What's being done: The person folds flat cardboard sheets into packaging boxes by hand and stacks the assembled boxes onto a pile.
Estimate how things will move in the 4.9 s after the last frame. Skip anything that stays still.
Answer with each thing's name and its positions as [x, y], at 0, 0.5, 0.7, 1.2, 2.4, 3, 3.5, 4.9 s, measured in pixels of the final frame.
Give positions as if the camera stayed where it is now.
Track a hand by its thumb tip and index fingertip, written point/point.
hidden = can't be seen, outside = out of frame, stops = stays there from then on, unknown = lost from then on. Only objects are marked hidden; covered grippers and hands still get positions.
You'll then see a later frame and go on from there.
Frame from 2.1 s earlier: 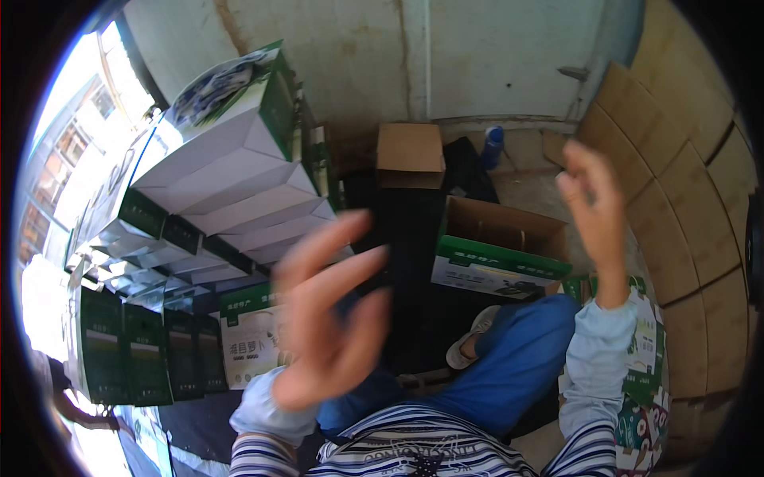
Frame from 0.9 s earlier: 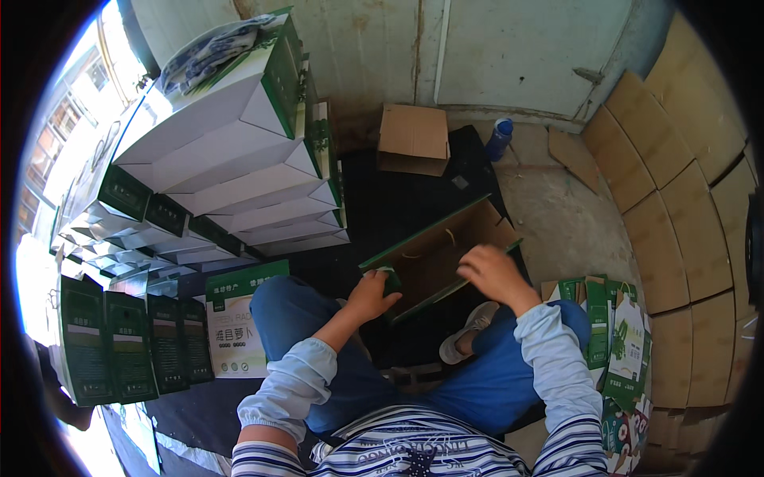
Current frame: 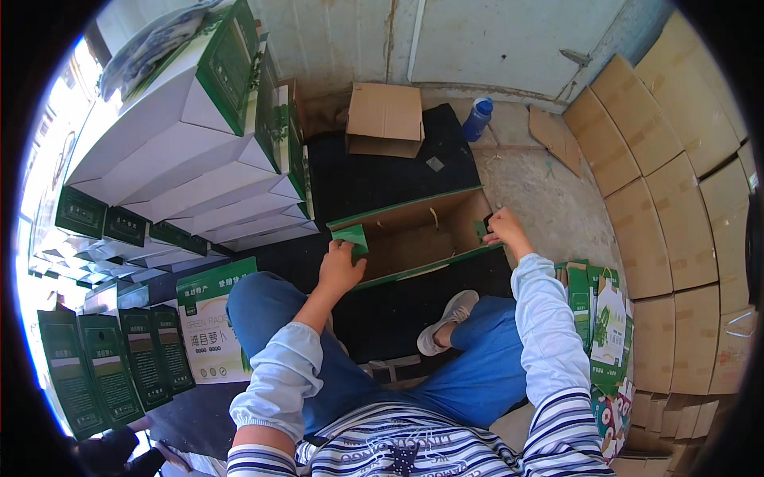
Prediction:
left hand: [365, 259]/[352, 242] [348, 237]/[332, 217] [352, 241]/[342, 215] [356, 242]/[355, 214] [362, 253]/[364, 221] [377, 247]/[367, 217] [374, 257]/[370, 214] [368, 261]/[349, 215]
right hand: [493, 216]/[493, 218] [470, 230]/[481, 214] [470, 231]/[478, 212] [474, 225]/[474, 211] [488, 218]/[490, 193] [472, 223]/[482, 205] [471, 227]/[458, 194] [469, 229]/[457, 195]

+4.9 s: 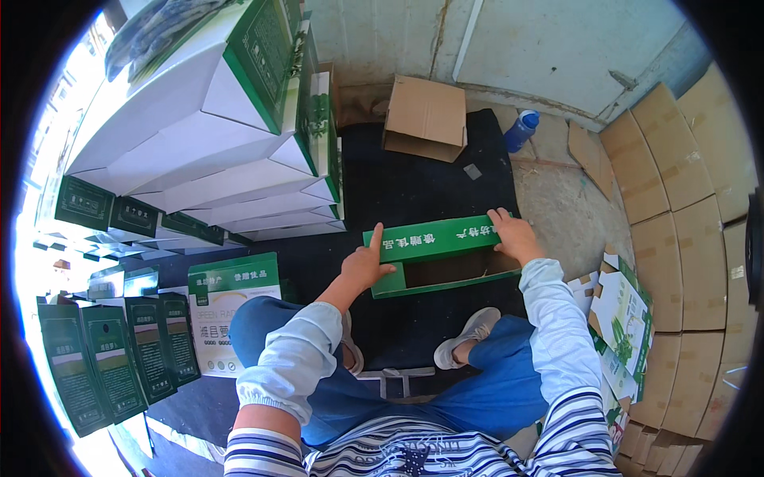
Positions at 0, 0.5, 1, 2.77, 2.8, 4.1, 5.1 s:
green and white radish gift box: [439, 253] [446, 250] [444, 251] [665, 436] hidden [206, 337] [210, 330]
right hand: [498, 247]/[491, 210] [518, 243]/[520, 243] [499, 252]/[509, 247] [703, 231]/[699, 197] [703, 233]/[697, 194] [291, 347]/[287, 332] [592, 376]/[589, 360]

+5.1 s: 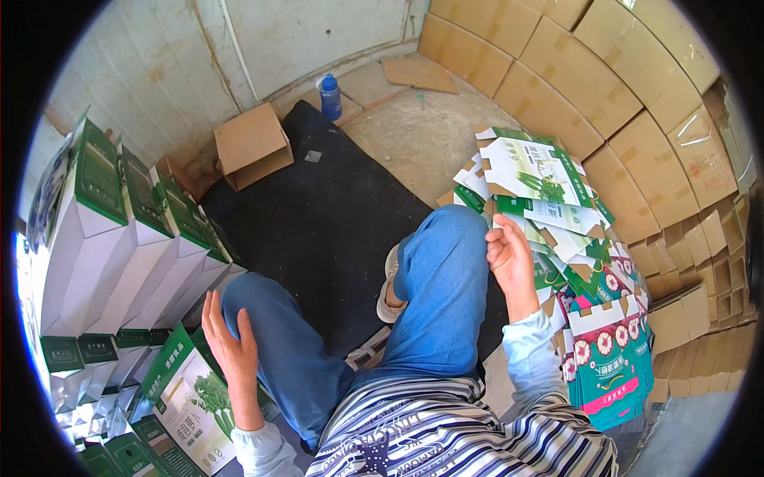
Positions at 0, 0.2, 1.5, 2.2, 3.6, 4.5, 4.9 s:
green and white radish gift box: [535, 169] [535, 169] [469, 103] [312, 215] [322, 249] [318, 256] [323, 260]
left hand: [240, 308]/[219, 290] [257, 289]/[235, 272] [219, 313]/[206, 313] [233, 295]/[214, 296] [302, 236]/[290, 219] [322, 274]/[293, 246] [329, 273]/[301, 243]
right hand: [506, 228]/[492, 219] [508, 219]/[500, 216] [520, 132]/[515, 133] [378, 279]/[364, 279] [381, 273]/[377, 246] [349, 279]/[344, 241] [382, 323]/[381, 315]

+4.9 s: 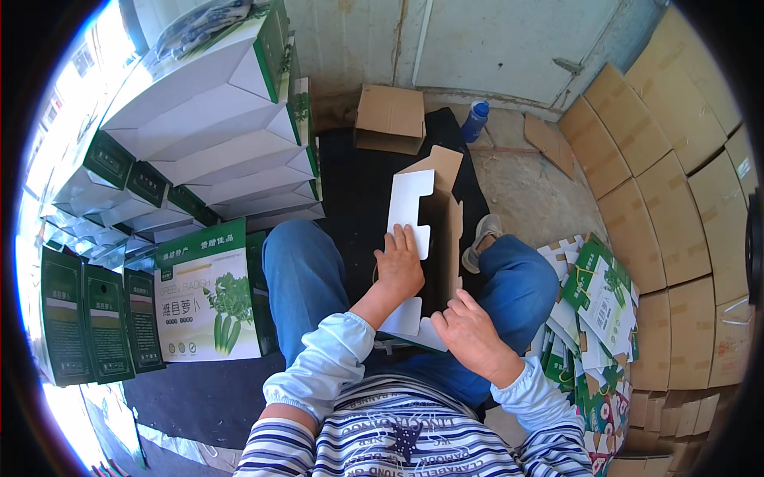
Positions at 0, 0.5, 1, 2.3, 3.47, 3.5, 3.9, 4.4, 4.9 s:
left hand: [411, 262]/[403, 223] [413, 264]/[408, 224] [418, 266]/[414, 227] [414, 270]/[408, 234] [440, 308]/[424, 271] [440, 308]/[425, 272] [442, 310]/[433, 281] [477, 322]/[454, 287] [432, 317]/[435, 294]
right hand: [440, 328]/[444, 320] [441, 338]/[441, 334] [441, 352]/[435, 342] [447, 326]/[454, 319] [453, 177]/[469, 149] [453, 178]/[466, 151] [468, 200]/[460, 201] [465, 202]/[465, 197] [480, 204]/[487, 208]

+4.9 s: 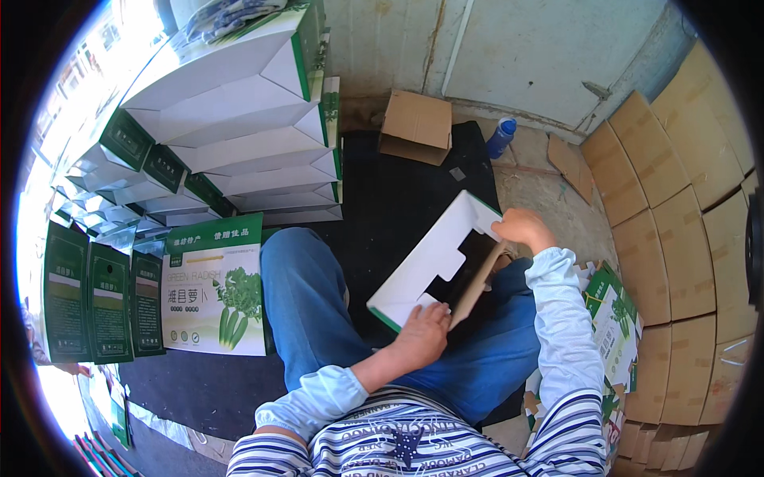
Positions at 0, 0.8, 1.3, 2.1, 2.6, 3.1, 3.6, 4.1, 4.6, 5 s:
green and white radish gift box: [439, 265] [424, 245] [426, 245] [420, 244] [428, 275] [450, 217] [419, 256] [425, 266] stops
left hand: [443, 333]/[449, 310] [396, 266]/[382, 241] [406, 283]/[399, 253] [373, 259]/[352, 234] [338, 240]/[359, 257] [338, 223]/[360, 222] [338, 241]/[349, 242] [359, 247]/[360, 249] [373, 262]/[359, 255] [355, 260]/[352, 256]
right hand: [503, 225]/[509, 229] [485, 202]/[482, 226] [461, 251]/[466, 238] [491, 226]/[502, 215] [506, 227]/[493, 238] [541, 228]/[524, 227] [505, 235]/[489, 241] [486, 259]/[488, 255] [493, 233]/[487, 251] [483, 252]/[493, 237]

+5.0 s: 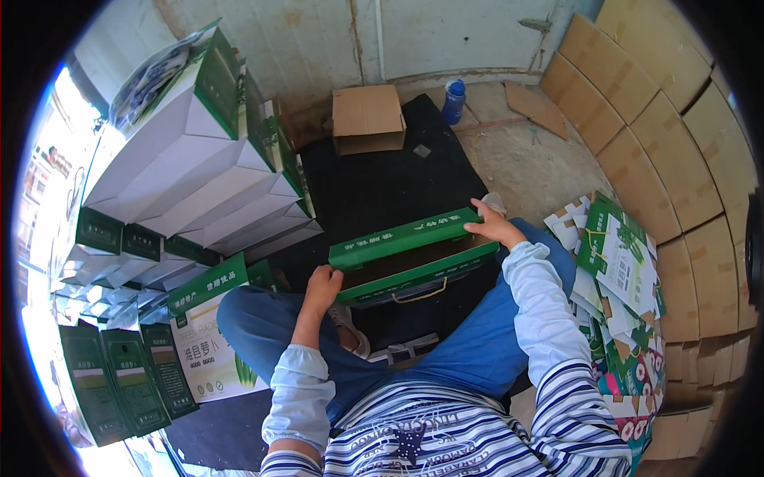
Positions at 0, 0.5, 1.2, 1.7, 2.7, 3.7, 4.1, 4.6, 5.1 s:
left hand: [341, 268]/[339, 265] [346, 265]/[339, 261] [349, 276]/[335, 256] [348, 276]/[335, 255] [350, 278]/[337, 254] [347, 280]/[337, 252] [347, 282]/[337, 250] [347, 275]/[340, 250] [376, 292]/[361, 257]
right hand: [466, 221]/[473, 203] [471, 235]/[467, 211] [470, 239]/[461, 211] [480, 236]/[494, 237] [486, 256]/[494, 258] [481, 254]/[494, 260] [466, 247]/[485, 252] [464, 256]/[480, 248] [476, 252]/[487, 244]

